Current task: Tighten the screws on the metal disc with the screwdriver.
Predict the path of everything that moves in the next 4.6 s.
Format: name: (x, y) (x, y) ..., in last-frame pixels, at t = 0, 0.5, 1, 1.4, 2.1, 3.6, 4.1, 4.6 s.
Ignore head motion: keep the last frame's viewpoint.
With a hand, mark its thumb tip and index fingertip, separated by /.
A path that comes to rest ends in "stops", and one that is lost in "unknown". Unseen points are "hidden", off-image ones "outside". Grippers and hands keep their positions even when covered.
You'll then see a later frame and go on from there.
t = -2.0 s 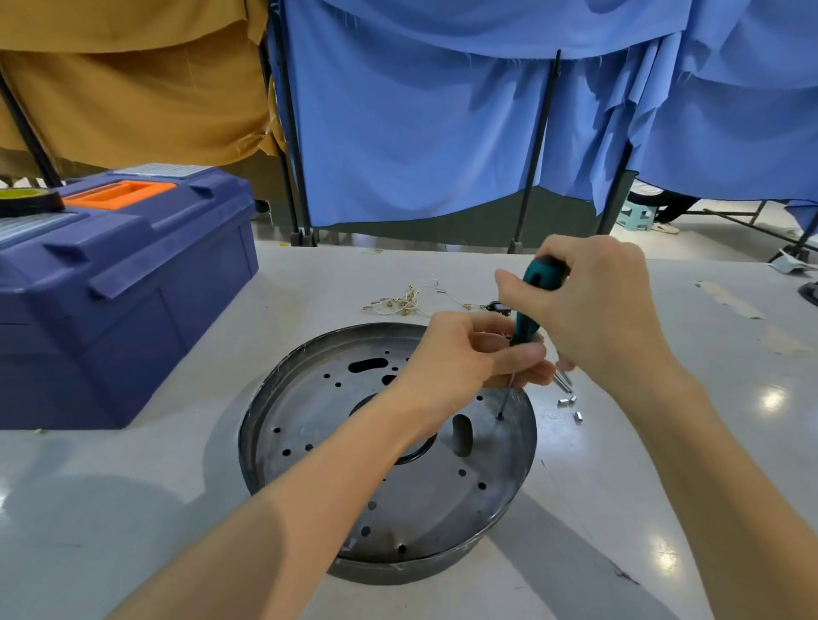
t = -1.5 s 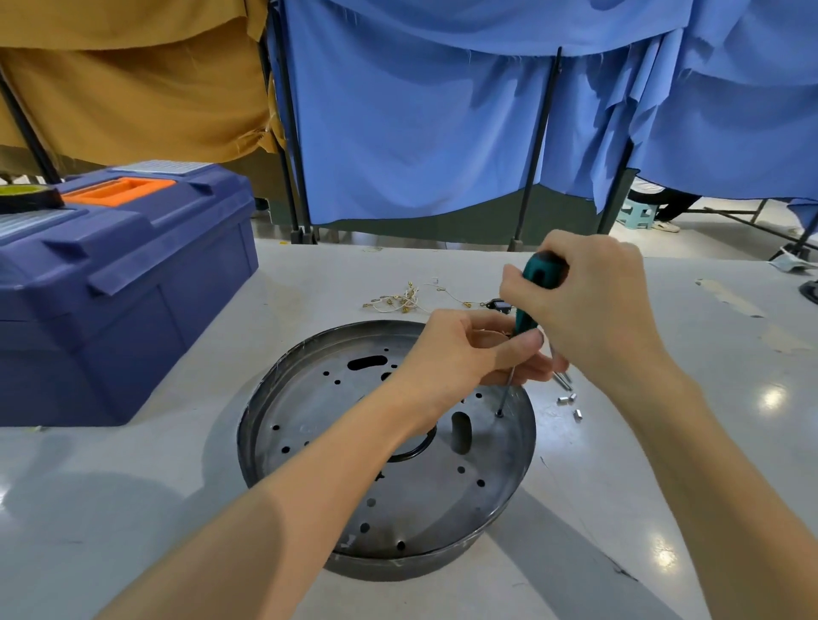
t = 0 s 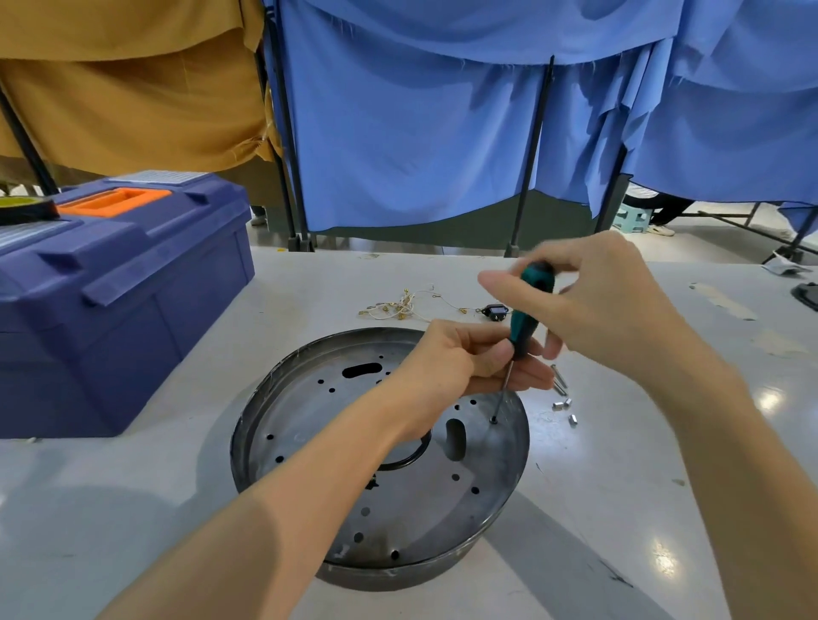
left hand: (504, 349)/(536, 351) (505, 340)/(532, 347) (502, 344)/(525, 345) (501, 350)/(526, 352) (506, 424)/(496, 409) (510, 372)/(505, 376) (510, 376)/(505, 376) (512, 381)/(508, 375)
right hand: (482, 275)/(507, 295) (480, 281)/(485, 282) (482, 286)/(499, 286) (473, 280)/(478, 274) (499, 261)/(514, 272) (490, 302)/(471, 258) (497, 269)/(529, 292) (483, 284)/(497, 284)

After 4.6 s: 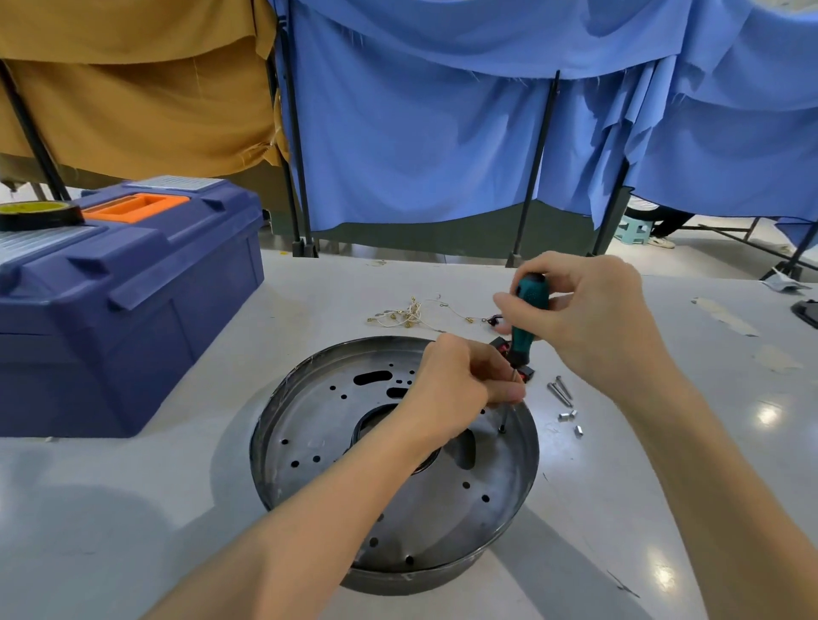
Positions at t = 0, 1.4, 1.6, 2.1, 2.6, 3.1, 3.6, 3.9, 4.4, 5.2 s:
teal-handled screwdriver: (519, 349) (515, 343) (525, 344) (527, 345) (515, 343) (517, 344) (510, 342) (514, 346) (519, 341) (625, 339)
left hand: (521, 391)/(518, 386) (524, 352)/(537, 365) (536, 354)/(537, 351) (530, 356)/(541, 354) (524, 352)/(538, 359) (513, 362)/(534, 363) (512, 353)/(528, 364) (519, 361)/(531, 343) (515, 355)/(533, 356) (571, 483)/(498, 457)
right hand: (496, 298)/(510, 298) (491, 301)/(484, 289) (506, 282)/(526, 295) (510, 286)/(510, 300) (484, 301)/(473, 294) (485, 289)/(482, 290) (475, 289)/(474, 291) (489, 272)/(513, 301) (504, 277)/(509, 311) (603, 263)/(602, 288)

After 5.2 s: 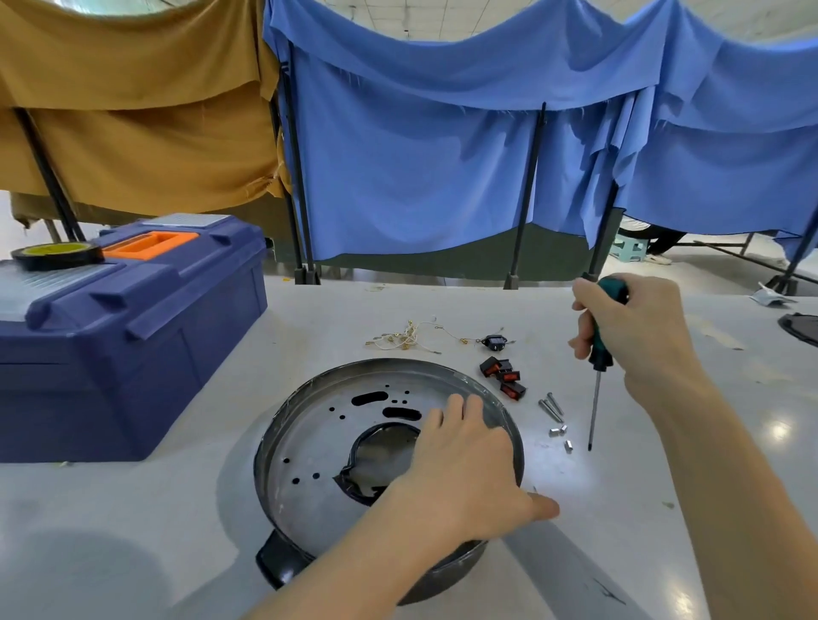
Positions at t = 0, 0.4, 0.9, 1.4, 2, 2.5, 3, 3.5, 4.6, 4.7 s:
teal-handled screwdriver: (601, 355) (597, 365) (538, 423) (550, 426) (546, 424) (567, 425) (551, 433) (542, 433) (557, 431) (561, 431)
perforated metal disc with black base: (387, 465) (378, 454) (360, 419) (387, 428) (390, 429) (383, 467) (403, 469) (394, 474) (408, 453) (408, 447)
silver screw: hidden hidden hidden hidden (426, 493) (456, 550) (452, 570) (451, 575) (422, 547) (409, 539)
left hand: (556, 493)/(488, 471) (510, 442)/(482, 451) (484, 395)/(453, 407) (479, 466)/(449, 469) (338, 374)/(313, 373) (348, 378)/(353, 374) (367, 388)/(343, 374) (342, 387)/(327, 373) (342, 371)/(322, 369) (344, 366)/(326, 367)
right hand: (577, 285)/(577, 308) (571, 297)/(567, 316) (493, 373)/(491, 386) (488, 390)/(498, 401) (485, 374)/(483, 385) (477, 382)/(495, 405) (492, 399)/(517, 394) (467, 393)/(493, 410) (505, 398)/(521, 394) (506, 401)/(522, 400)

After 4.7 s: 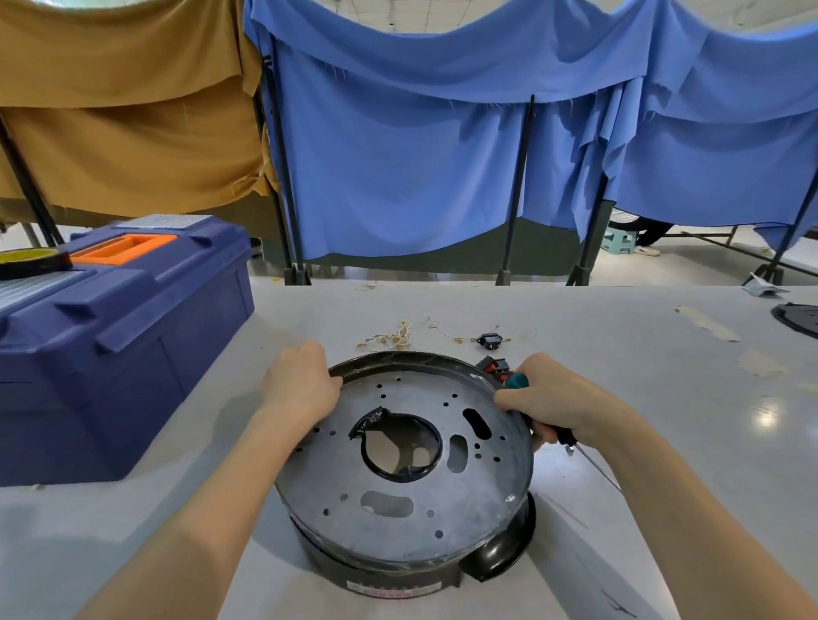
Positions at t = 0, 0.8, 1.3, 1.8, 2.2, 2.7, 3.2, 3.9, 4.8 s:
teal-handled screwdriver: (564, 435) (595, 397) (559, 396) (555, 393) (579, 409) (568, 398) (576, 426) stops
silver screw: hidden (548, 412) (537, 411) (538, 416) (485, 381) (486, 427) (492, 432) (499, 439) (501, 439)
left hand: (335, 372)/(316, 374) (476, 444)/(479, 404) (473, 443)/(477, 407) (475, 445)/(477, 408) (472, 382)/(480, 354) (475, 412)/(481, 418) (488, 415)/(494, 424) (480, 414)/(491, 420) (477, 417)/(490, 421)
right hand: (505, 404)/(522, 403) (571, 404)/(573, 405) (536, 411)/(556, 408) (552, 406)/(567, 402) (489, 378)/(496, 386) (494, 385)/(513, 389) (507, 391)/(525, 406) stops

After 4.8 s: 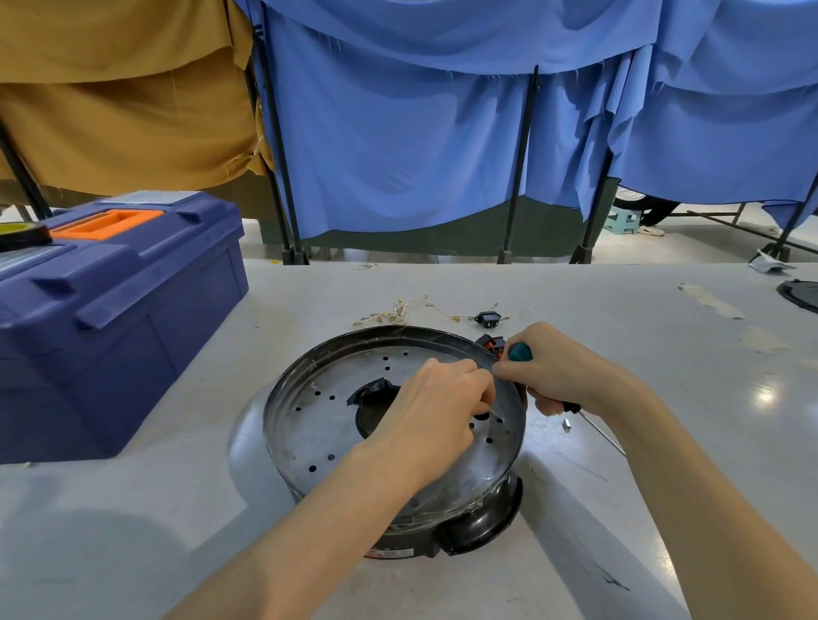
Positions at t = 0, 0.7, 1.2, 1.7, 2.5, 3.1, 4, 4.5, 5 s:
teal-handled screwdriver: (570, 405) (569, 406) (569, 407) (568, 407) (568, 408) (567, 408) (567, 409) (598, 397) (629, 415)
left hand: (472, 395)/(485, 398) (470, 397)/(489, 402) (470, 398)/(497, 395) (475, 397)/(490, 402) (495, 407)/(496, 410) (489, 417)/(499, 418) (481, 415)/(499, 406) (582, 445)/(498, 430) (518, 458)/(495, 439)
right hand: (502, 369)/(519, 381) (502, 371)/(518, 383) (500, 370)/(513, 388) (506, 374)/(513, 389) (501, 371)/(512, 389) (502, 372)/(516, 383) (501, 372)/(512, 387) (508, 359)/(527, 379) (554, 427)/(582, 411)

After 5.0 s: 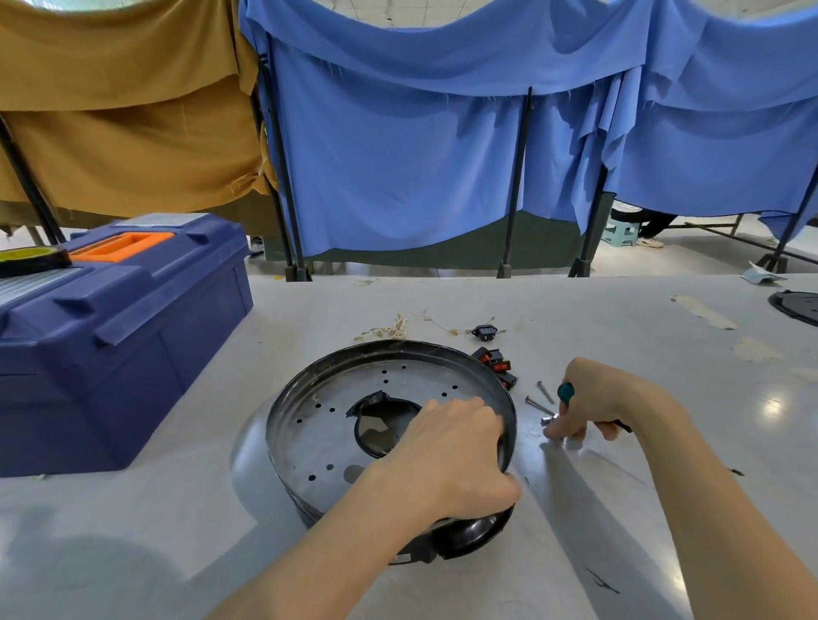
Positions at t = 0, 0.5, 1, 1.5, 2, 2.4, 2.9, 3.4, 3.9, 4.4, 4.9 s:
teal-handled screwdriver: (619, 423) (595, 417) (555, 440) (556, 438) (549, 420) (533, 410) (488, 380) (460, 368) (446, 370) (434, 374) (483, 382)
perforated metal disc with black base: (391, 440) (379, 434) (370, 432) (372, 431) (352, 396) (344, 356) (325, 339) (326, 340) (328, 341) (337, 343) (344, 345)
small silver nut: hidden hidden hidden hidden hidden (461, 386) (438, 318) (421, 302) hidden hidden hidden
left hand: (510, 465)/(488, 447) (481, 475)/(469, 448) (494, 516)/(465, 433) (448, 509)/(474, 433) (440, 441)/(427, 398) (392, 347)/(395, 329) (347, 311)/(349, 292) (348, 316)/(354, 297) (352, 321)/(354, 301) (367, 320)/(365, 306) (381, 324)/(374, 307)
right hand: (548, 436)/(574, 420) (522, 415)/(532, 417) (492, 447)/(497, 451) (493, 447)/(496, 446) (480, 412)/(488, 412) (469, 393)/(467, 391) (444, 328)/(446, 326) (425, 311)/(427, 311) (421, 308)/(422, 308) (424, 298)/(414, 305) (450, 351)/(431, 318)

